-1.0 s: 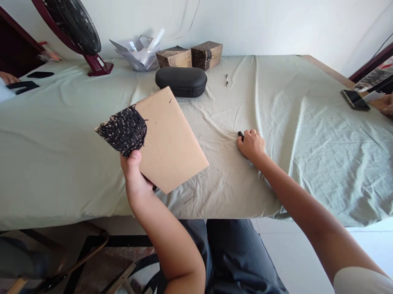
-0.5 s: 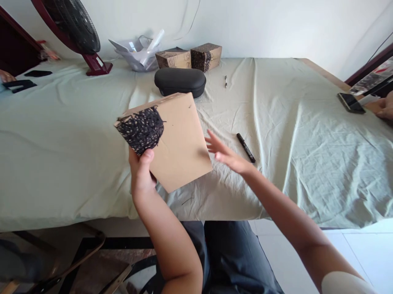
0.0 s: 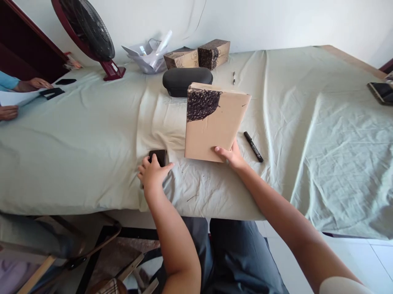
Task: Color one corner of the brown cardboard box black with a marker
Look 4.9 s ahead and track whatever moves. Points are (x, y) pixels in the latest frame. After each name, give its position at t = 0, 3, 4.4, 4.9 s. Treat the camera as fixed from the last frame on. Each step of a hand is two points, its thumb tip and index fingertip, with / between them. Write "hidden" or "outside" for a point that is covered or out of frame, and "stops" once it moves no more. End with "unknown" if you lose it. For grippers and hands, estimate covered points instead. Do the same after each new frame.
black smartphone: (158, 158) (193, 154) (159, 166) (159, 166)
left hand: (173, 161)/(155, 154) (161, 142)/(203, 139) unknown
right hand: (215, 148)/(224, 122) (213, 150)/(217, 127) (243, 135)/(228, 128) (242, 137)/(227, 124)

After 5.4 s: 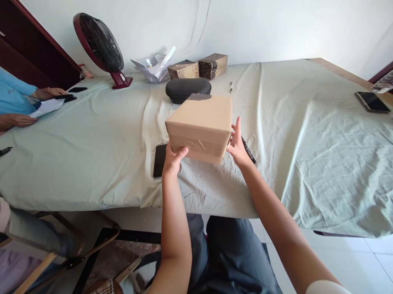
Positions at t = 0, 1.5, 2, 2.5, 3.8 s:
brown cardboard box with a blackened corner: (201, 127) (206, 126) (213, 134) (208, 124) (227, 113)
left hand: (185, 148)/(181, 131) (166, 137)/(175, 141) (173, 153)/(179, 143) (168, 140)/(171, 152) (195, 144)/(197, 159)
right hand: (226, 146)/(235, 116) (249, 136)/(239, 115) (244, 136)/(238, 122) (245, 133)/(236, 116) (239, 139)/(237, 118)

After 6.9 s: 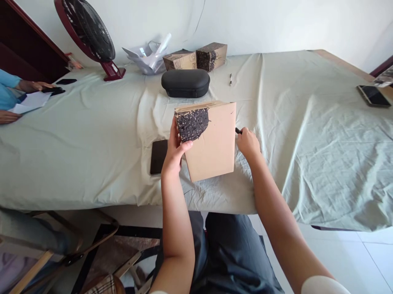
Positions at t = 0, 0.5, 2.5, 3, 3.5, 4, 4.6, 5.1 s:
brown cardboard box with a blackened corner: (208, 140) (217, 142) (216, 145) (215, 146) (208, 141) (201, 135) stops
black marker: (241, 133) hidden (261, 77) (260, 81) (292, 74) (255, 149) (245, 149) hidden
left hand: (191, 143)/(178, 114) (198, 158)/(185, 116) (208, 165)/(190, 115) (207, 164)/(189, 116) unknown
right hand: (241, 135)/(239, 134) (244, 138)/(238, 135) (209, 101)/(214, 122) (206, 98)/(214, 120) (265, 57)/(254, 81) (251, 153)/(249, 146) (242, 150)/(242, 142) (232, 140)/(232, 137)

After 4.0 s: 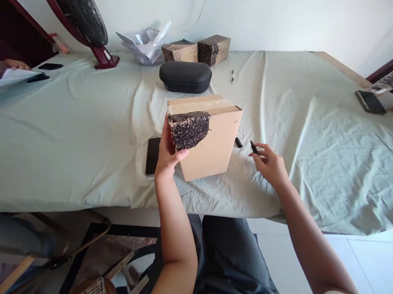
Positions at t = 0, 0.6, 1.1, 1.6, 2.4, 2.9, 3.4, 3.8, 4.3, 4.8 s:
brown cardboard box with a blackened corner: (204, 136) (203, 136) (204, 137) (204, 135) (208, 133) (211, 131) (213, 132) stops
black marker: (256, 151) (245, 151) hidden hidden (248, 154) stops
black smartphone: (153, 155) (153, 155) (153, 155) (153, 155) (156, 151) (151, 146) (171, 130) (177, 130) (184, 131) (182, 131)
left hand: (188, 154)/(173, 115) (188, 152)/(173, 114) (188, 150)/(173, 114) (186, 146)/(173, 112) (167, 152)/(145, 143) (162, 146)/(135, 139) (192, 137)/(143, 107) (200, 138)/(155, 109) (202, 139)/(160, 109) (198, 138)/(157, 108)
right hand: (253, 156)/(251, 148) (243, 152)/(243, 144) (233, 141)/(232, 138) unknown

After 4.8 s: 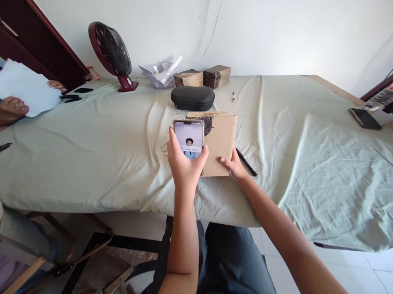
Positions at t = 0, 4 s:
brown cardboard box with a blackened corner: (216, 144) (206, 141)
black smartphone: (189, 142) (162, 160)
left hand: (202, 147)/(171, 124) (167, 154)/(174, 141)
right hand: (220, 157)/(222, 137) (248, 151)/(248, 132)

